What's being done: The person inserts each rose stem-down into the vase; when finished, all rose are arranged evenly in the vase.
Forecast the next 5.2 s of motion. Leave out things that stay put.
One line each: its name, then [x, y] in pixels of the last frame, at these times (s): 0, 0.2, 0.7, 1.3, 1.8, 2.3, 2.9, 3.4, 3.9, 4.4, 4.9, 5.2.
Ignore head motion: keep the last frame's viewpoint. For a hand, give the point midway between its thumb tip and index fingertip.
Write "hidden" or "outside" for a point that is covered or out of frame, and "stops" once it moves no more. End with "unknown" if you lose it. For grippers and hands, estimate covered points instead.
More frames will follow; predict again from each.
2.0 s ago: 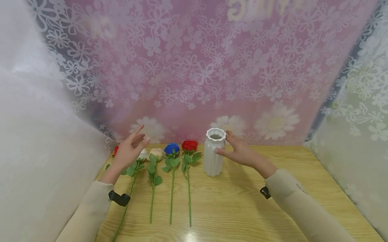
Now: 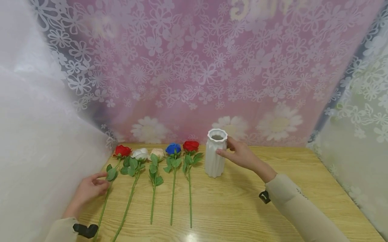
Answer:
red rose: [113, 175] [111, 176] [112, 175] [112, 175] [111, 175] [113, 169] [120, 149] [129, 142] [140, 124] [150, 113] [155, 104] [158, 102]
left hand: [114, 179] [114, 181] [114, 183] [113, 183] [114, 183] [116, 176] [125, 156] [144, 146] [150, 134] [163, 122] [172, 109] [176, 107]

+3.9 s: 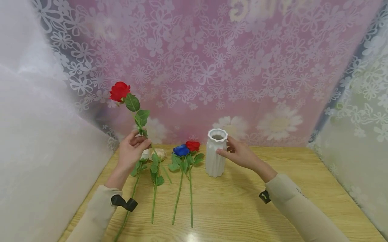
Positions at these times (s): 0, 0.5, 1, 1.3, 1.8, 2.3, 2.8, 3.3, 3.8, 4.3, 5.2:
red rose: [141, 124] [151, 113] [156, 104] [159, 102] [179, 104] [193, 111] [202, 115] [210, 120] [218, 126] [220, 126] [233, 122]
left hand: [151, 134] [164, 122] [173, 109] [177, 107] [194, 112] [206, 119] [213, 124] [217, 128] [221, 133] [217, 134] [202, 131]

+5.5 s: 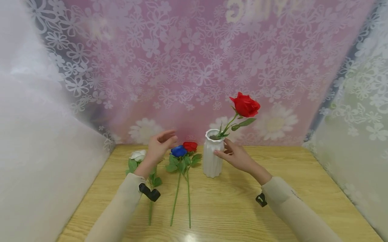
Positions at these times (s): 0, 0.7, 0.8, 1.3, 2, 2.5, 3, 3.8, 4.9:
white rose: [133, 168] [133, 168] [133, 168] [133, 168] [133, 168] [135, 181] [134, 175] [138, 150] [149, 119]
left hand: [181, 135] [143, 146] [140, 149] [132, 168] [134, 180] [139, 183] [138, 174] [144, 149] [159, 120]

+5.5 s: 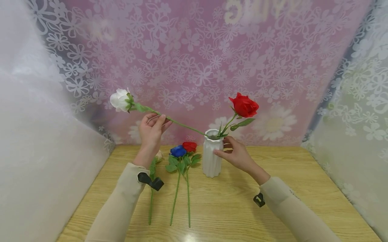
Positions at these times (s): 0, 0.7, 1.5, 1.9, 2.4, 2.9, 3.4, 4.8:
white rose: [158, 114] [176, 111] [198, 114] [207, 117] [211, 121] [213, 123] [216, 125] [218, 123]
left hand: [167, 115] [186, 116] [206, 120] [213, 124] [215, 128] [216, 130] [217, 133] [163, 146]

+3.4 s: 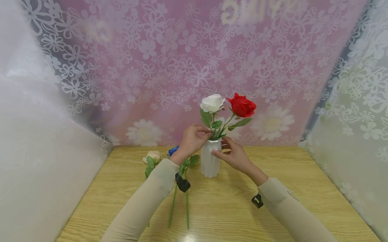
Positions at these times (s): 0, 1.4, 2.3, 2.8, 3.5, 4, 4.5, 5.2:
peach rose: [149, 171] [149, 171] [149, 171] [148, 178] [149, 177] [148, 178] [145, 174] [136, 154]
left hand: [215, 134] [161, 147] [156, 166] [154, 173] [155, 183] [157, 186] [153, 179] [150, 157]

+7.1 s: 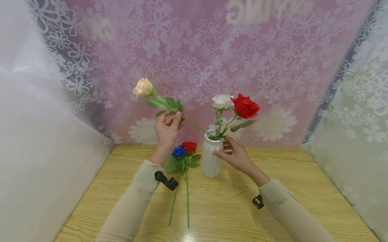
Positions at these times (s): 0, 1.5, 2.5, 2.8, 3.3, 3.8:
peach rose: [173, 110] [203, 122] [212, 126] stops
left hand: [183, 111] [210, 128] [213, 132] [211, 132] [201, 136] [188, 153]

